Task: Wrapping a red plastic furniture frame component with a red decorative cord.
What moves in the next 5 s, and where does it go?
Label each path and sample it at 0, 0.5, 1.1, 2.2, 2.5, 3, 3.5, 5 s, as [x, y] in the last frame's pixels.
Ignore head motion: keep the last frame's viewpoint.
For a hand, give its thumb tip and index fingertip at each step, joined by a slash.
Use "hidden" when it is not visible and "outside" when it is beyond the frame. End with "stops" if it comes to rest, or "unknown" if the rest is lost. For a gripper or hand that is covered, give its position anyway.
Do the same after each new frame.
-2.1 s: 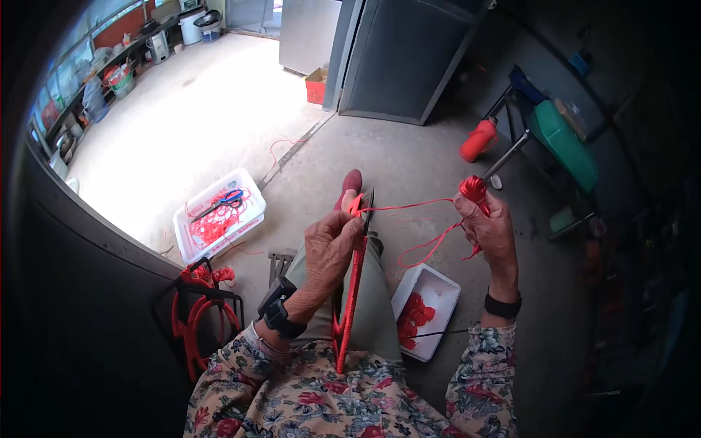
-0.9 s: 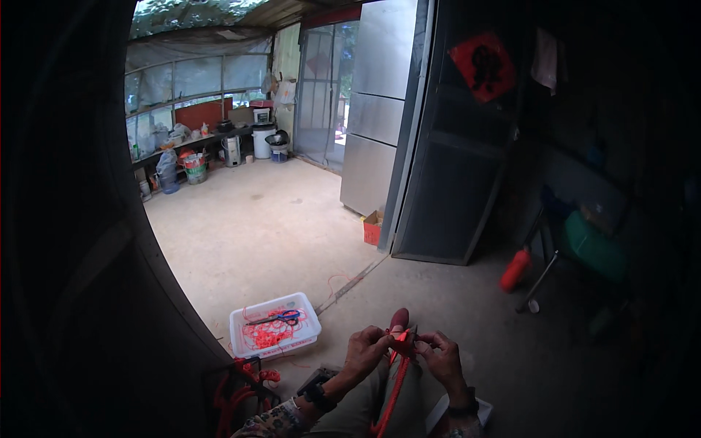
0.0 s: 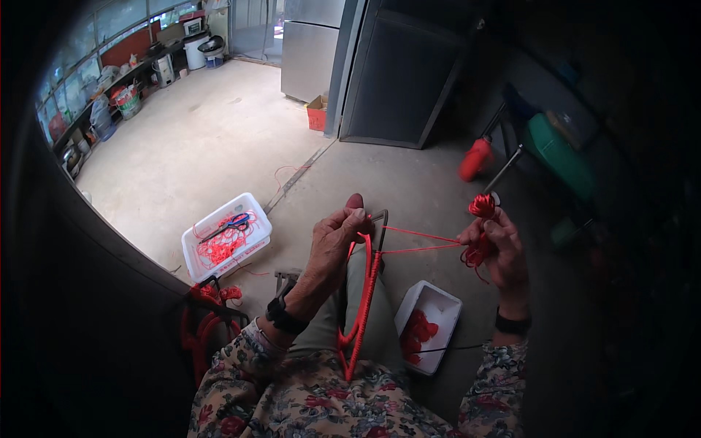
bundle of red cord: [481, 222] [497, 219] [541, 318] [429, 252] [419, 207] [368, 210] [443, 227] [420, 280]
left hand: [361, 213]/[369, 223] [386, 261]/[380, 248] [379, 255]/[379, 247] [386, 255]/[375, 237] [354, 211]/[349, 197] [368, 222]/[367, 222] [383, 244]/[387, 247] [381, 256]/[379, 243]
right hand: [493, 219]/[477, 209] [510, 213]/[500, 203] [537, 316]/[538, 315] [412, 256]/[414, 258] [416, 215]/[420, 202] [400, 233]/[401, 219] [442, 227]/[441, 218] [402, 287]/[403, 293]

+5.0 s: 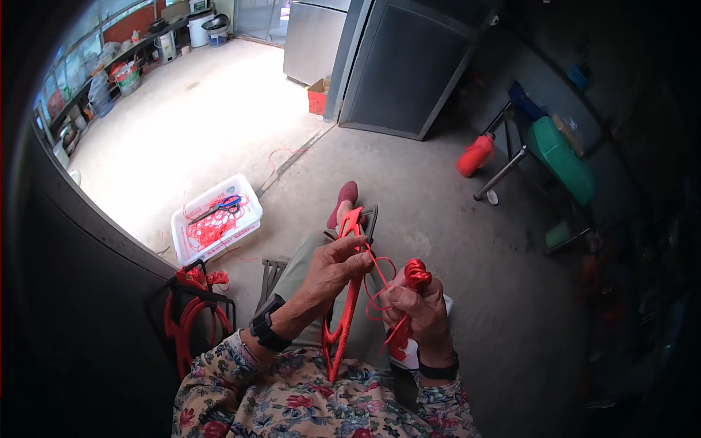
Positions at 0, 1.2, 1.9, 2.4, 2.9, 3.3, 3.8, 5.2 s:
bundle of red cord: [412, 287] [454, 208] [356, 219] [435, 219] [525, 311] [405, 254] [397, 247] [422, 260]
left hand: [372, 255]/[371, 240] [362, 216]/[364, 227] [352, 218]/[348, 219] [352, 215]/[355, 218] [367, 256]/[360, 228] [374, 259]/[364, 229] [378, 261]/[365, 245] [383, 266]/[373, 247]
right hand: [392, 294]/[393, 300] [436, 216]/[448, 209] [372, 236]/[373, 223] [477, 206]/[453, 208] [515, 308]/[516, 309] [389, 251]/[386, 240] [379, 240]/[373, 235] [399, 263]/[403, 274]

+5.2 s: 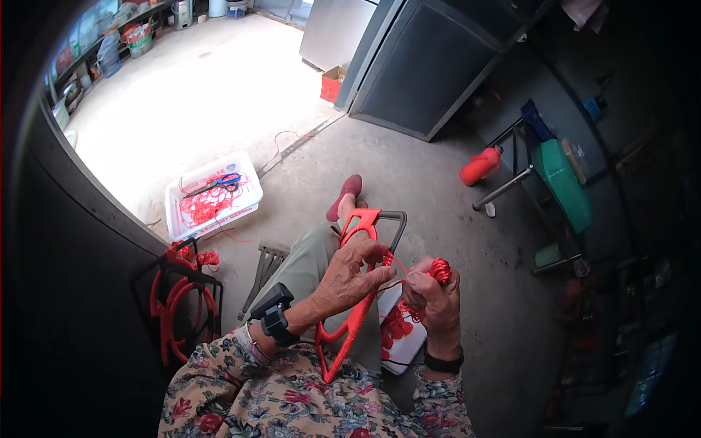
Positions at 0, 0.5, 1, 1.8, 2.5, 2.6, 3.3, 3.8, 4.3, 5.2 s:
bundle of red cord: [437, 275] [435, 227] [375, 230] [393, 213] [504, 294] [491, 288] [411, 259] [438, 231] [445, 220] [374, 177]
left hand: [394, 275]/[384, 254] [397, 243]/[387, 236] [371, 226]/[368, 225] [384, 201]/[379, 196] [372, 248]/[377, 242] [375, 249]/[380, 241] [380, 235]/[382, 231] [368, 229]/[379, 214] [418, 235]/[411, 237] [345, 162]/[359, 163]
right hand: [414, 275]/[416, 286] [413, 233]/[425, 232] [377, 245]/[378, 234] [398, 227]/[398, 210] [494, 296]/[494, 290] [479, 292]/[479, 285] [393, 264]/[395, 254] [420, 232]/[421, 227] [432, 222]/[434, 212] [443, 237]/[430, 215]

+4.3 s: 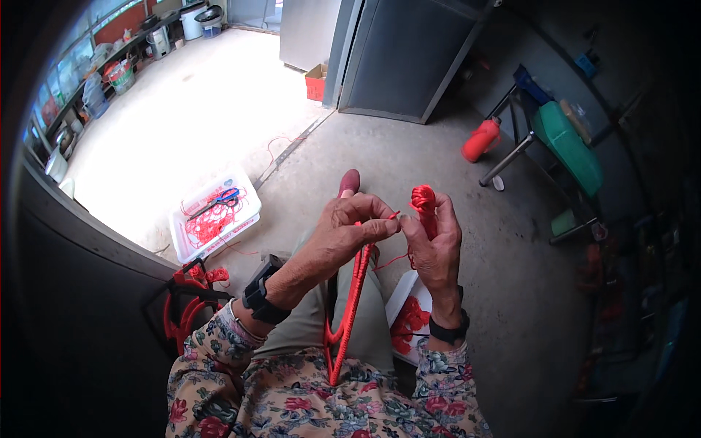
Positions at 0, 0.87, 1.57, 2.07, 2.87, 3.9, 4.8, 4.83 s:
bundle of red cord: [425, 209] [331, 178] [347, 185] [386, 266] [415, 187] [431, 210] [401, 256] [401, 255]
left hand: [394, 231]/[389, 233] [298, 169]/[311, 168] [319, 193]/[330, 185] [368, 249]/[372, 248] [359, 200]/[357, 183] [372, 242]/[375, 239] [378, 263]/[380, 248] [378, 264]/[379, 248]
right hand: [409, 214]/[414, 202] [418, 231]/[403, 208] [433, 243]/[429, 238] [441, 260]/[432, 261] [421, 190]/[423, 175] [447, 215]/[444, 203] [397, 257]/[390, 247] [392, 256]/[387, 249]

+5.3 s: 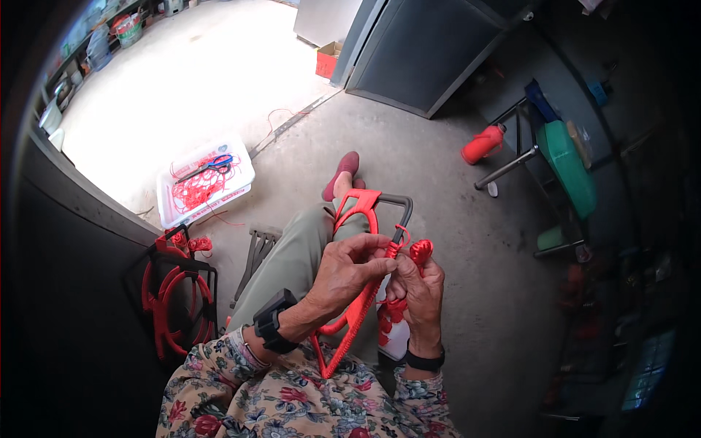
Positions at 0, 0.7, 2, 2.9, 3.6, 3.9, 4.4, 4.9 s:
bundle of red cord: [418, 257] [419, 283] [436, 232] [410, 273] [434, 259] [432, 279] [373, 223] [380, 202]
left hand: [394, 263]/[390, 243] [399, 269]/[399, 246] [410, 260]/[413, 277] [359, 250]/[385, 236] [400, 262]/[404, 254] [408, 210]/[404, 219] [381, 190]/[377, 199] [375, 199]/[375, 205]
right hand: [404, 256]/[396, 254] [398, 298]/[401, 308] [424, 231]/[415, 242] [392, 275]/[391, 275] [415, 266]/[412, 265] [423, 287]/[424, 268] [378, 228]/[381, 217] [403, 222]/[412, 206]

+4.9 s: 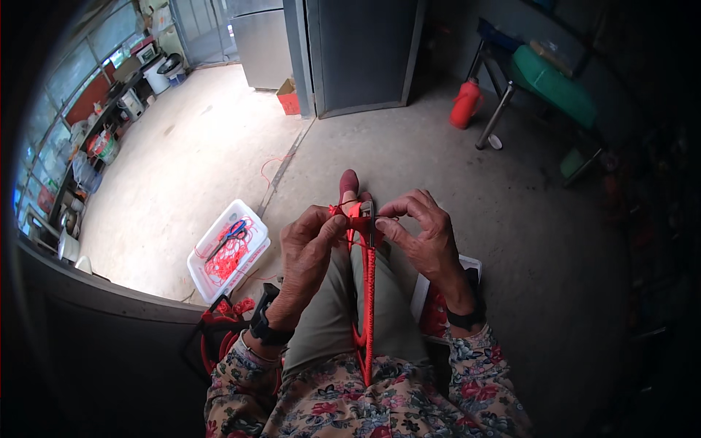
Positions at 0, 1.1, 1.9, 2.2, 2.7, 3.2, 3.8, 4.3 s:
red plastic frame with black metal rim: [365, 293] [366, 298] [365, 295] [367, 293] [367, 294] [366, 304] [381, 300] [372, 300]
bundle of red cord: [350, 219] [507, 289] [424, 175] [359, 195] [365, 218] [604, 222] [327, 384] [294, 369]
left hand: [344, 219]/[349, 223] [388, 262]/[378, 240] [354, 207]/[337, 181] [350, 203]/[353, 200] [371, 226]/[377, 230] [373, 252]/[376, 248] [389, 259]/[382, 235] [389, 263]/[383, 249]
right hand: [382, 227]/[384, 209] [495, 294]/[506, 294] [427, 192]/[437, 165] [375, 203]/[380, 183] [385, 239]/[383, 218] [598, 243]/[568, 247] [344, 393]/[340, 380] [303, 390]/[311, 376]

